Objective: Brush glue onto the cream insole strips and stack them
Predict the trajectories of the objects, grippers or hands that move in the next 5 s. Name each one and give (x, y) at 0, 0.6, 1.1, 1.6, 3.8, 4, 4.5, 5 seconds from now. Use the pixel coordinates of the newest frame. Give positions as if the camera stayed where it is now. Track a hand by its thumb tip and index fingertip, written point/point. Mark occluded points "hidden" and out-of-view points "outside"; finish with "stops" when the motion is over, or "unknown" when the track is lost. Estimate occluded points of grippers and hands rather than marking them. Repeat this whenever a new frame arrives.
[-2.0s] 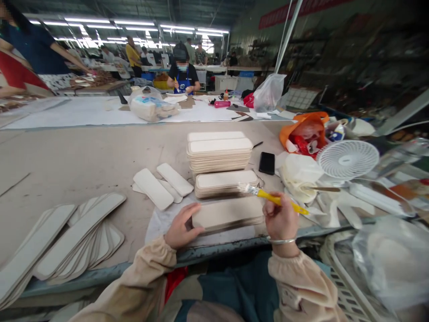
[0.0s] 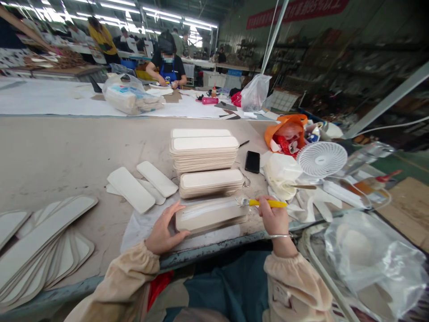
yellow glue brush: (263, 203) (210, 217) (249, 209) (267, 214) (286, 200) (281, 201) (277, 205) (259, 198)
cream insole strip: (211, 179) (211, 179) (211, 179) (211, 179) (146, 194) (196, 212) (225, 211) (215, 213)
left hand: (187, 230)/(182, 203) (188, 233)/(182, 202) (187, 231)/(182, 203) (187, 231)/(182, 203) (113, 196)/(117, 189) (156, 207)/(157, 211) (191, 211)/(188, 213) (184, 215)/(179, 222)
right hand: (261, 196)/(257, 201) (208, 211)/(204, 217) (247, 202)/(243, 209) (260, 209)/(258, 208) (293, 207)/(287, 202) (280, 210)/(278, 203) (266, 204)/(276, 204) (245, 199)/(253, 198)

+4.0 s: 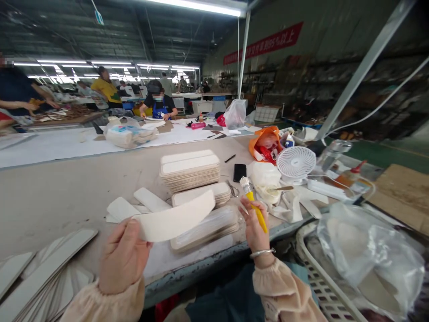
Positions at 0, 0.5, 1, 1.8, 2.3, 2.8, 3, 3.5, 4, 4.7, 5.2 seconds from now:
yellow glue brush: (253, 203) (253, 208) (240, 204) (240, 206) (238, 210) (239, 207) (241, 207) (249, 204) (252, 207) (253, 211) (252, 211)
cream insole strip: (176, 220) (211, 221) (204, 225) (201, 227) (202, 225) (202, 225) (202, 225) (212, 223) (224, 245) (227, 254) (227, 255)
beige insole backing: (206, 227) (206, 227) (206, 227) (206, 227) (206, 227) (206, 227) (202, 227) (212, 225) (223, 247) (226, 256) (226, 257)
left hand: (141, 218)/(144, 223) (178, 223)/(177, 227) (176, 230)/(172, 238) (176, 231)/(174, 229) (176, 231)/(174, 228) (176, 231)/(174, 226) (179, 228)/(178, 217) (205, 228)/(203, 228) (215, 259)/(219, 266) (223, 289)/(222, 285) (223, 293)/(222, 288)
right hand: (252, 210)/(252, 205) (243, 208)/(253, 207) (228, 207)/(236, 206) (228, 212)/(234, 207) (229, 215)/(234, 209) (229, 214)/(235, 208) (229, 212)/(238, 208) (238, 207)/(247, 204) (240, 208)/(250, 208) (240, 211)/(249, 210) (238, 212)/(247, 210)

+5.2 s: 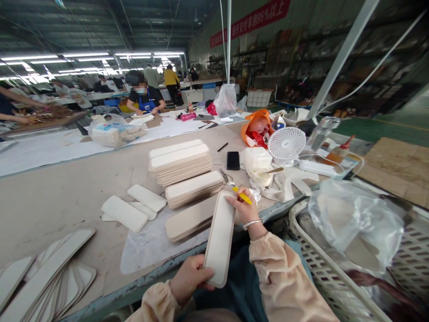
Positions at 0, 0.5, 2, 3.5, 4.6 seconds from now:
yellow glue brush: (242, 195) (240, 195) (235, 200) (184, 215) (212, 214)
cream insole strip: (220, 238) (220, 238) outside outside outside
beige insole backing: (220, 240) (220, 240) outside outside outside
left hand: (217, 272)/(218, 268) (218, 271)/(218, 267) (14, 276)/(22, 275) (176, 236)/(165, 212) (176, 233)/(165, 211)
right hand: (228, 197)/(238, 195) (228, 198)/(238, 195) (228, 200)/(231, 200) (180, 211)/(181, 216) (208, 209)/(212, 212)

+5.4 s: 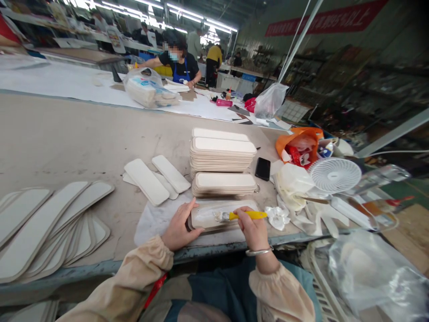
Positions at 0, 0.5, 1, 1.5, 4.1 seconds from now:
yellow glue brush: (241, 216) (232, 222) (268, 218) (239, 234) (285, 216)
cream insole strip: (225, 181) (225, 181) (225, 181) (225, 181) (175, 188)
left hand: (201, 228)/(196, 198) (204, 230)/(198, 199) (204, 229)/(200, 200) (203, 229)/(200, 202) (159, 197)/(156, 189)
right hand: (239, 210)/(235, 214) (231, 217)/(225, 221) (264, 212)/(260, 216) (235, 231)/(230, 229) (283, 217)/(278, 212)

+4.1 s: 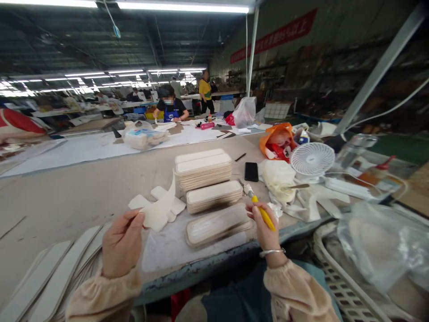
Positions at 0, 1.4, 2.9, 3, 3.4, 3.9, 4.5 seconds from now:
yellow glue brush: (259, 207) (250, 206) (257, 209) (260, 208) (272, 206) (262, 208) (256, 209)
cream insole strip: (158, 207) (217, 220) (217, 219) (218, 216) (225, 217) (224, 211) (224, 203)
beige insole backing: (218, 224) (218, 224) (212, 221) (214, 218) (220, 219) (219, 212) (220, 204)
left hand: (143, 216)/(143, 212) (191, 228)/(190, 232) unknown
right hand: (256, 209)/(255, 206) (242, 212)/(245, 205) (244, 214)/(251, 206) (246, 212)/(253, 206) (258, 208)/(267, 207) (248, 216)/(258, 209) (248, 220)/(252, 209)

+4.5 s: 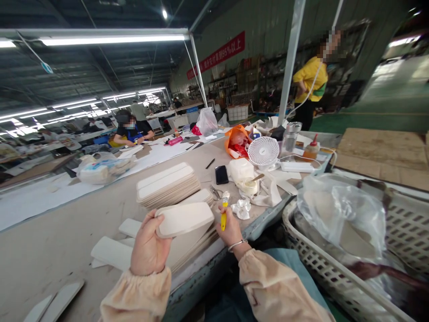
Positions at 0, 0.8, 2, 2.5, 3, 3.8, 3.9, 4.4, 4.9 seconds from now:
cream insole strip: (184, 218) (182, 218) (211, 276) (209, 268) (210, 270) (214, 260) (214, 261) (212, 264) (209, 269)
beige insole backing: (184, 220) (182, 220) (211, 278) (210, 270) (211, 272) (215, 262) (215, 264) (213, 266) (211, 271)
left hand: (164, 215)/(160, 212) (147, 226)/(142, 221) (213, 291)/(218, 294) (213, 289)/(216, 289) (213, 288)/(217, 288) (215, 305)/(220, 291) (214, 305)/(221, 294) (213, 306)/(222, 299) (206, 311)/(216, 304)
right hand: (220, 225)/(220, 214) (218, 219)/(221, 215) (214, 224)/(225, 216) (212, 222)/(224, 219) (215, 222)/(225, 218) (218, 218)/(229, 215) stops

